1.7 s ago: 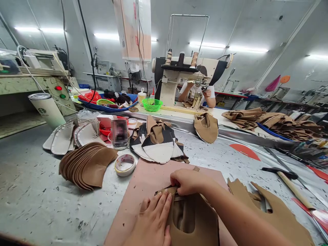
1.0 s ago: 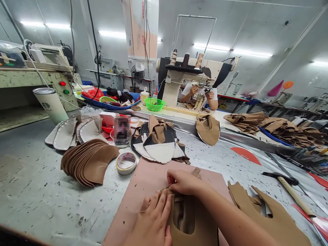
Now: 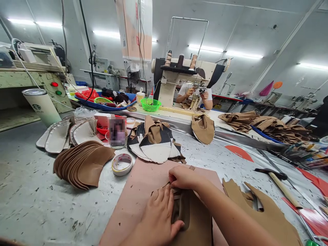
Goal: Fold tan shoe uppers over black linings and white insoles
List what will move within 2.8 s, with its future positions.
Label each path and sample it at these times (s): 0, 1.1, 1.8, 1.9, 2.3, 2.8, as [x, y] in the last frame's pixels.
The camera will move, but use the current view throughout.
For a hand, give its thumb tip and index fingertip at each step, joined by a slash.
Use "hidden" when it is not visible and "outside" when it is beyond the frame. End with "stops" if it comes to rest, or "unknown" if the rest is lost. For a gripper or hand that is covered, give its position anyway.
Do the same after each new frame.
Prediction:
tan shoe upper with lining attached: [194, 219] [192, 217] [193, 215] [192, 214] [177, 204] [176, 202]
left hand: [185, 221]/[173, 191] [190, 218]/[174, 188] [190, 209]/[177, 186] [180, 196]/[174, 183] [164, 196]/[168, 191] [161, 192]/[165, 186]
right hand: [174, 185]/[172, 184] [175, 174]/[173, 173] [183, 185]/[184, 174] [186, 192]/[186, 178] [179, 208]/[170, 203] [179, 207]/[171, 199]

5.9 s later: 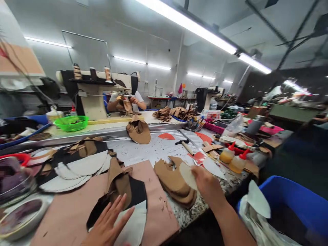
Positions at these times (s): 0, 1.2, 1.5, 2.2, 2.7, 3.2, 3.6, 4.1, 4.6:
black lining with white toe: [120, 202] [108, 205] stops
white toe insert: [188, 176] outside [105, 245] [107, 236] [107, 236] [107, 236] hidden hidden hidden
tan shoe upper: [172, 179] [172, 179] [172, 179] [173, 179] [176, 177] [170, 172] [112, 225] [117, 240] [115, 240]
left hand: outside/[132, 208] outside outside/[114, 243] outside/[119, 243] [169, 232]/[166, 200] [169, 198]/[167, 181] [112, 238]/[116, 230] outside outside
right hand: [192, 177]/[187, 176] [138, 229]/[144, 225] outside/[121, 231] [171, 196]/[169, 191] [181, 173]/[181, 176] [175, 194]/[174, 187] [138, 222]/[131, 227] [135, 233]/[133, 223] [133, 229]/[131, 221]

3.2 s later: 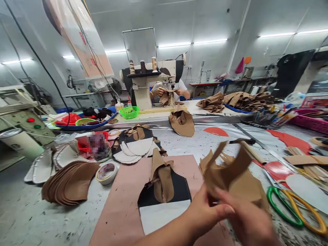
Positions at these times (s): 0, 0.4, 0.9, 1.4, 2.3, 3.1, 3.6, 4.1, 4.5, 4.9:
tan shoe upper: [231, 174] [160, 203] [162, 214] [160, 213] [161, 215] [161, 211] [159, 204] [160, 204] [162, 203] [165, 208]
left hand: [232, 208]/[222, 182] [163, 213]/[164, 205] [148, 211]/[147, 216] [149, 210]/[148, 212] [148, 211]/[145, 219] outside/[183, 241] [185, 241]/[190, 213] [188, 210]/[184, 186] [183, 195]/[183, 183] [180, 186]/[178, 174]
right hand: [235, 201]/[230, 190] [185, 210]/[176, 208] [180, 215]/[177, 204] [178, 211]/[176, 202] [181, 220]/[175, 207] [181, 218]/[178, 203] [184, 181]/[189, 183] [183, 177]/[186, 181] [183, 177]/[185, 181] [185, 177]/[182, 175]

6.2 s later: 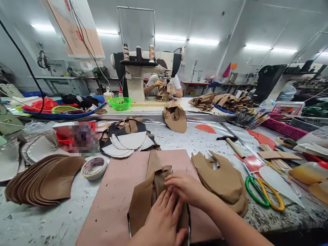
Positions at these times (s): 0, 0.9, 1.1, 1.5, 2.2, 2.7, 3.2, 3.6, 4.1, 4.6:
tan shoe upper: [154, 208] [152, 204] [153, 203] [153, 203] [165, 224] [163, 225] [161, 227] [162, 223] [165, 214] [165, 210]
left hand: [189, 234]/[184, 197] [186, 208]/[179, 190] [186, 208]/[179, 191] [186, 208]/[180, 190] outside/[164, 235] outside/[155, 223] outside/[146, 207] [149, 222]/[143, 201] [144, 220]/[145, 194] [146, 208]/[147, 186]
right hand: [176, 186]/[165, 185] [171, 176]/[169, 175] [170, 173]/[168, 174] [174, 159]/[172, 159] [156, 210]/[152, 211] [139, 193]/[138, 192] [137, 195]/[137, 192] [148, 179]/[146, 179] [153, 172]/[149, 170] [151, 171]/[145, 172]

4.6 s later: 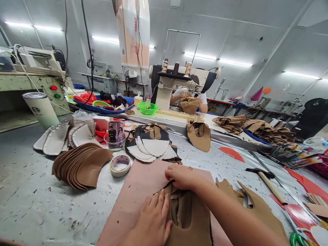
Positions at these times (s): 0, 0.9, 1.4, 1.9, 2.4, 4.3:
tan shoe upper: [189, 231] [189, 233] [189, 233] [191, 233] [185, 234] [198, 131]
left hand: [167, 220]/[170, 196] [168, 220]/[170, 201] [173, 217]/[171, 200] [174, 205]/[173, 194] [173, 204]/[173, 188] unknown
right hand: [175, 181]/[168, 180] [170, 184]/[168, 185] [171, 183]/[169, 183] [176, 183]/[171, 177] [173, 174]/[171, 173] [180, 136]/[175, 127]

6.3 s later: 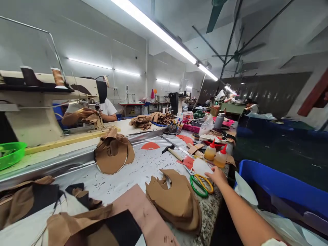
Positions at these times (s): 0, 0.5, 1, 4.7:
white toe insert: [202, 168] hidden hidden outside
right hand: [207, 171]/[211, 170] outside unknown

